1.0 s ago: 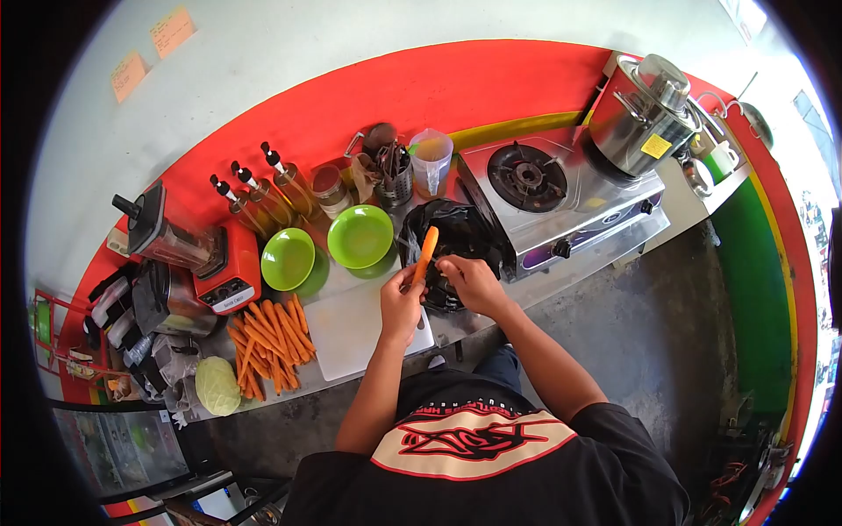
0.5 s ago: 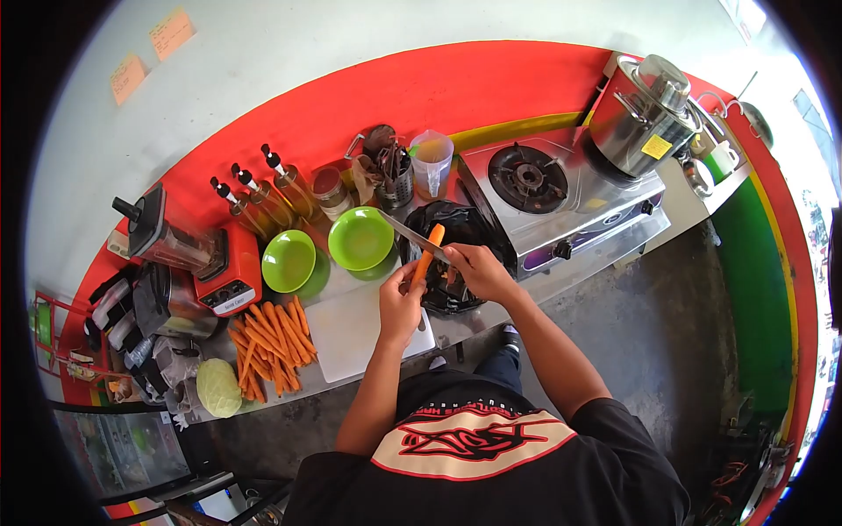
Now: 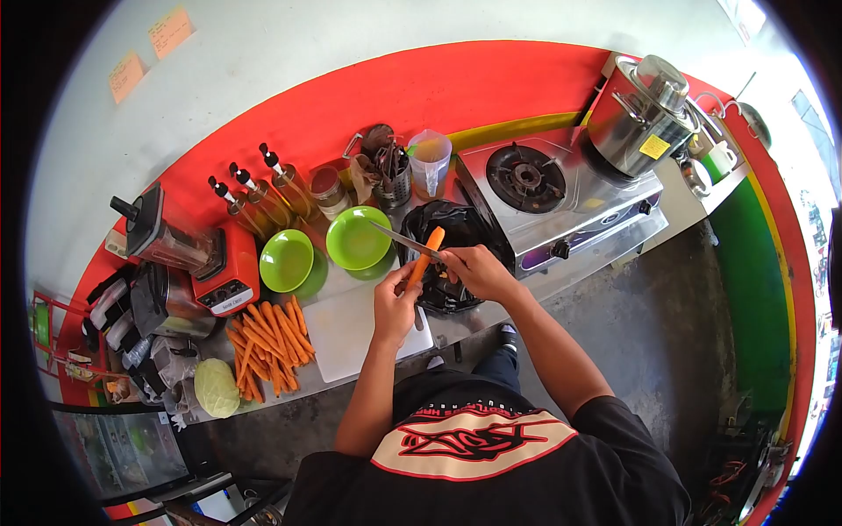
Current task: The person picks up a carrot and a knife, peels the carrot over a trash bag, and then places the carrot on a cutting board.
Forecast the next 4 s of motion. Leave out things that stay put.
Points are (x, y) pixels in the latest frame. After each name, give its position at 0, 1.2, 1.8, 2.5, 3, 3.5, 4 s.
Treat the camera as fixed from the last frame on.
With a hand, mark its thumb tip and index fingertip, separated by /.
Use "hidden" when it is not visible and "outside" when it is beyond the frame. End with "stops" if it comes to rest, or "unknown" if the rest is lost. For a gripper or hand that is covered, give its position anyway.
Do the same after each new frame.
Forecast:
peeled orange carrot: (422, 262) (432, 255) (422, 252) (396, 297) (379, 336) (362, 345) (355, 341)
kitchen knife: (413, 245) (445, 221) (415, 264) (440, 239) (441, 251) (397, 317) (376, 327)
left hand: (420, 284)/(419, 264) (433, 271)/(429, 251) (420, 268)/(425, 262) (398, 302)/(395, 290) (383, 335)/(374, 332) (362, 340)/(360, 341) (355, 347)/(344, 346)
right hand: (443, 254)/(441, 265) (464, 243)/(459, 248) (433, 278)/(436, 246) (445, 253)/(439, 259) (442, 269)/(437, 267) (418, 333)/(412, 317) (393, 346)/(393, 335)

